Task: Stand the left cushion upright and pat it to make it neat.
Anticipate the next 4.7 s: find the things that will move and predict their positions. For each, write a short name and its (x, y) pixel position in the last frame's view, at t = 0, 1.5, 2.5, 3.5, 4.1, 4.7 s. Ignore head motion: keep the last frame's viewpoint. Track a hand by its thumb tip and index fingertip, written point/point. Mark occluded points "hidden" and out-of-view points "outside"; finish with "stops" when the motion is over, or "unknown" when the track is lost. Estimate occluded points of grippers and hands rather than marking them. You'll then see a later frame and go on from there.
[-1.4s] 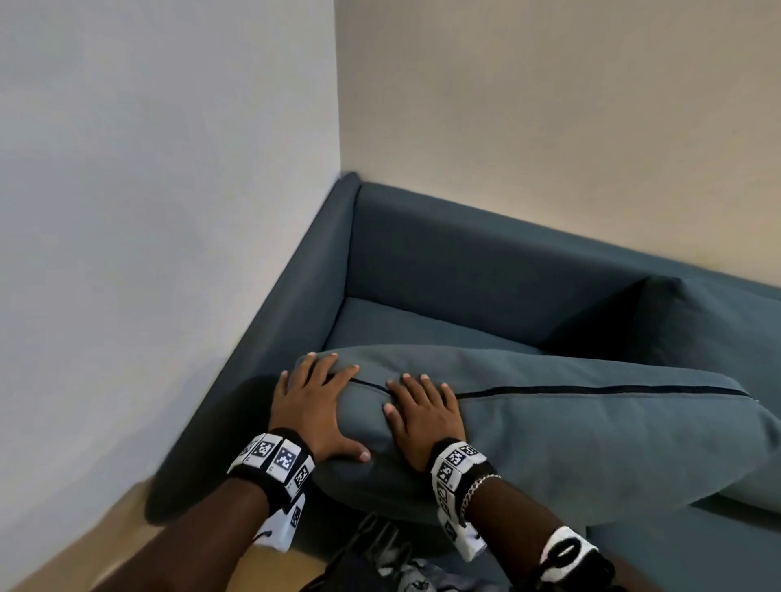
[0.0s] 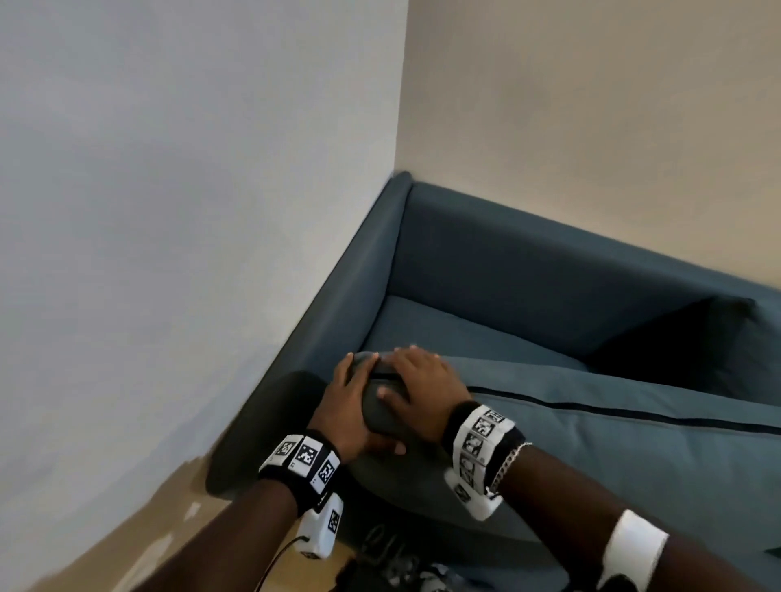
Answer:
blue-gray zippered cushion: (580, 458) (571, 464) (568, 448) (573, 450) (590, 494) (502, 461)
left hand: (402, 454)/(372, 353) (479, 470)/(464, 372) (517, 462)/(536, 388) (526, 445)/(509, 438) (553, 416)/(528, 417) (493, 375)/(479, 362)
right hand: (383, 394)/(384, 362) (550, 402)/(579, 363) (617, 449)/(614, 413) (676, 471)/(676, 463) (744, 457)/(729, 460) (567, 398)/(569, 380)

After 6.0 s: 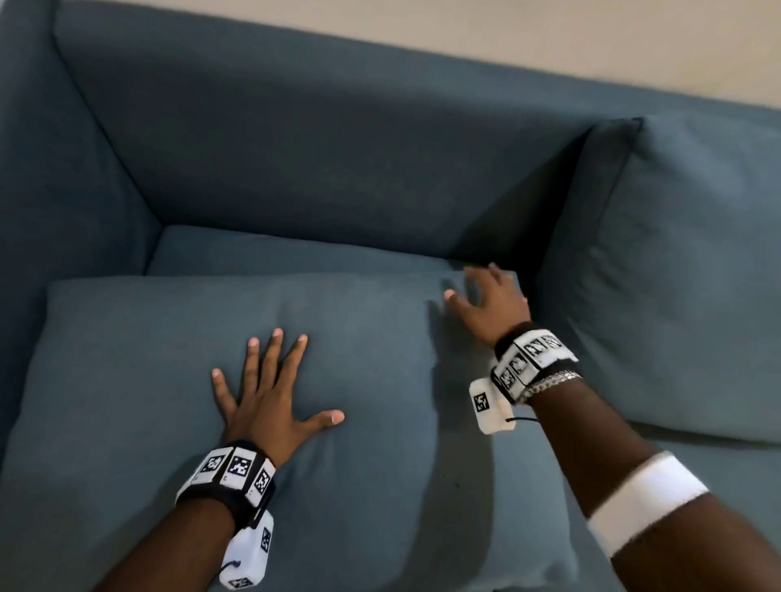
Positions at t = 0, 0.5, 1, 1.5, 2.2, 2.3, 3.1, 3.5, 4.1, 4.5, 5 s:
blue-gray zippered cushion: (293, 433) (285, 429) (241, 447) (239, 442) (193, 464) (182, 463) (166, 473) (145, 481) (191, 499) (241, 495) (244, 486)
left hand: (343, 413)/(299, 337) (344, 409)/(297, 335) (318, 429)/(281, 345) (156, 434)/(109, 356) (106, 474)/(50, 388) (99, 482)/(44, 393) (16, 539)/(3, 483) outside/(17, 529) outside outside (18, 589)/outside
right hand: (446, 296)/(464, 276) (408, 259)/(431, 226) (326, 263)/(360, 231) (230, 290)/(266, 242) (86, 325)/(133, 281) (17, 296)/(46, 238) outside outside outside outside/(35, 556) outside/(38, 521)

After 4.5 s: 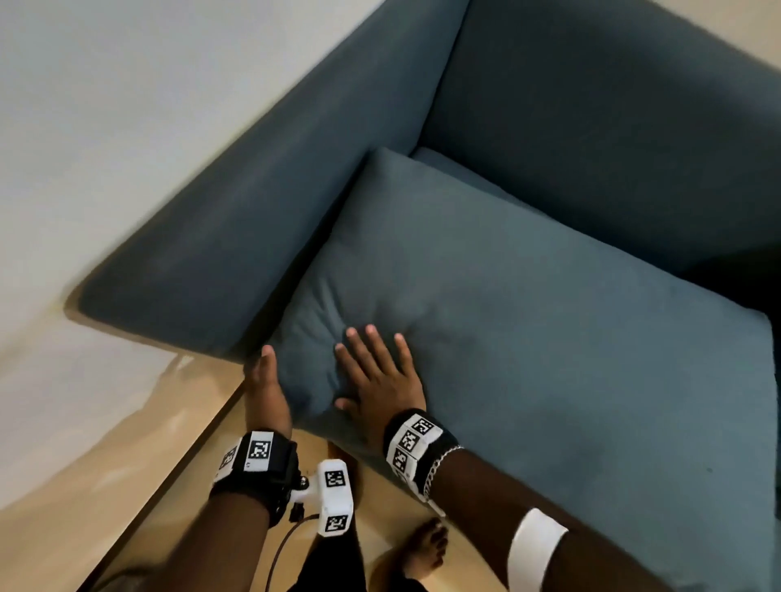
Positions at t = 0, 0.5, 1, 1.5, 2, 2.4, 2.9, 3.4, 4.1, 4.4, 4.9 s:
blue-gray zippered cushion: (525, 372) (531, 366) (535, 354) (535, 336) (529, 339) (538, 336) (544, 348) (573, 349) (576, 360) (576, 355) (570, 350)
left hand: (264, 337)/(269, 349) (318, 355)/(264, 354) (388, 341)/(355, 303) (433, 290)/(417, 260) (471, 308)/(457, 264) (531, 322)/(519, 278) (603, 343)/(597, 297) (648, 361)/(651, 315) (651, 378)/(646, 329) (637, 376)/(636, 327) (626, 367)/(622, 321)
right hand: (331, 392)/(338, 338) (369, 368)/(378, 308) (487, 299)/(521, 251) (546, 242)/(600, 197) (525, 306)/(558, 268) (574, 330)/(607, 297) (615, 353)/(632, 323) outside (714, 358)/(722, 336) (772, 397)/outside (767, 418)/outside

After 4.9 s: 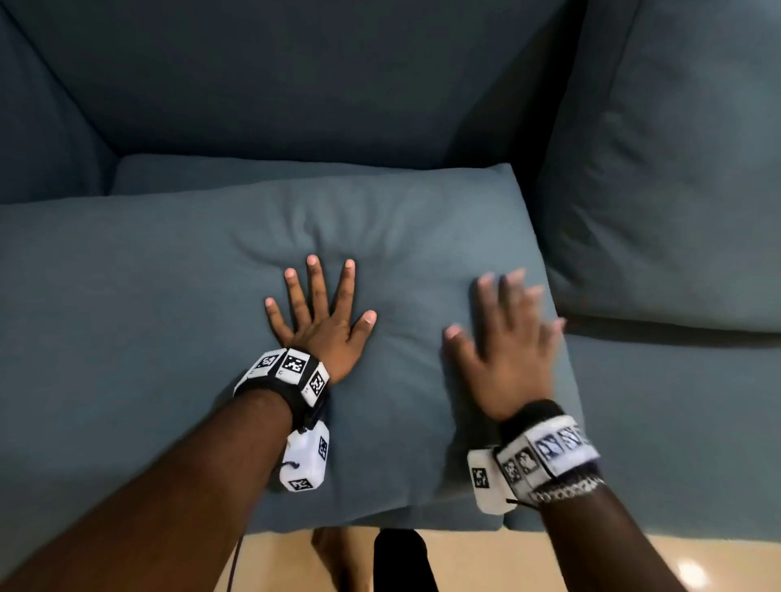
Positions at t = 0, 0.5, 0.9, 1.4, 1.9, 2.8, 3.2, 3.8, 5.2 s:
blue-gray zippered cushion: (269, 348) (256, 371) (252, 386) (245, 397) (247, 407) (244, 404) (253, 385) (275, 370) (267, 389)
left hand: (372, 313)/(348, 265) (364, 342)/(348, 285) (285, 423)/(290, 372) (204, 435)/(201, 384) (286, 467)/(269, 407) (368, 411)/(353, 349) (367, 400)/(355, 342) (369, 410)/(353, 355) (310, 505)/(303, 451)
right hand: (480, 312)/(524, 265) (411, 370)/(444, 320) (369, 422)/(411, 364) (246, 485)/(248, 434) (352, 440)/(374, 383) (514, 339)/(571, 291) (509, 316)/(549, 269) (553, 371)/(607, 338) (390, 483)/(449, 450)

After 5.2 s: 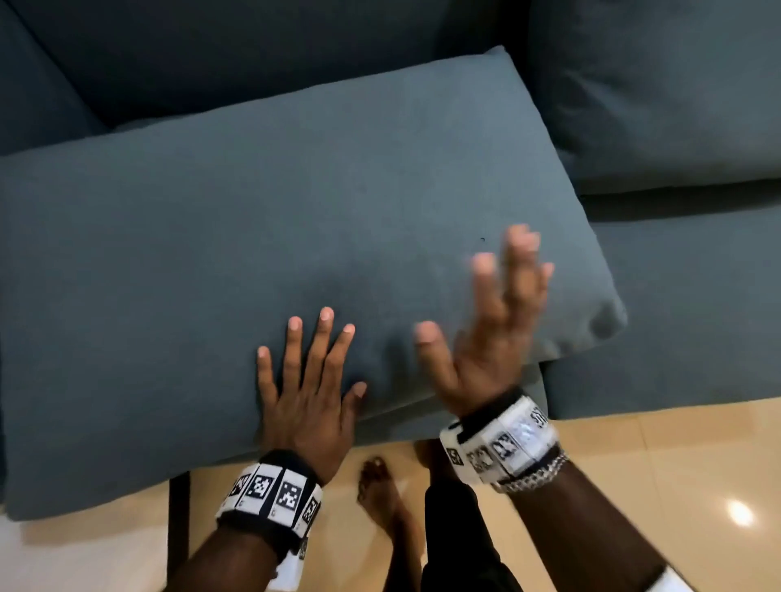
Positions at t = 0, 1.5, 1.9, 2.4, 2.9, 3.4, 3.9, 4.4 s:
blue-gray zippered cushion: (293, 269) (291, 277) (288, 275) (297, 275) (285, 276) (289, 269) (281, 280) (263, 300)
left hand: (355, 382)/(339, 328) (393, 381)/(365, 320) (382, 415)/(363, 337) (354, 439)/(353, 345) (351, 444)/(350, 340) (290, 363)/(250, 319) (218, 377)/(145, 333) (140, 424)/(77, 393)
right hand: (434, 301)/(489, 238) (565, 251)/(603, 223) (452, 268)/(483, 229) (390, 327)/(408, 270) (431, 277)/(459, 219) (309, 297)/(324, 231) (138, 273)/(139, 168) (41, 391)/(4, 317)

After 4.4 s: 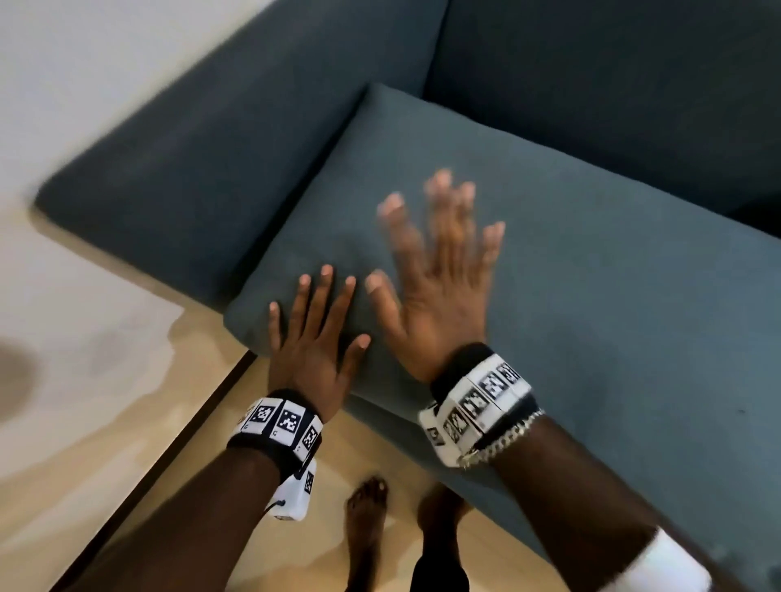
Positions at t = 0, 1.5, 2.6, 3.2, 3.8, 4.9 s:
blue-gray zippered cushion: (531, 323) (750, 264) outside (719, 145) (724, 162) (753, 169)
left hand: (365, 337)/(346, 283) (696, 58)/(665, 63) outside outside outside outside
right hand: (379, 278)/(400, 214) outside outside outside outside outside

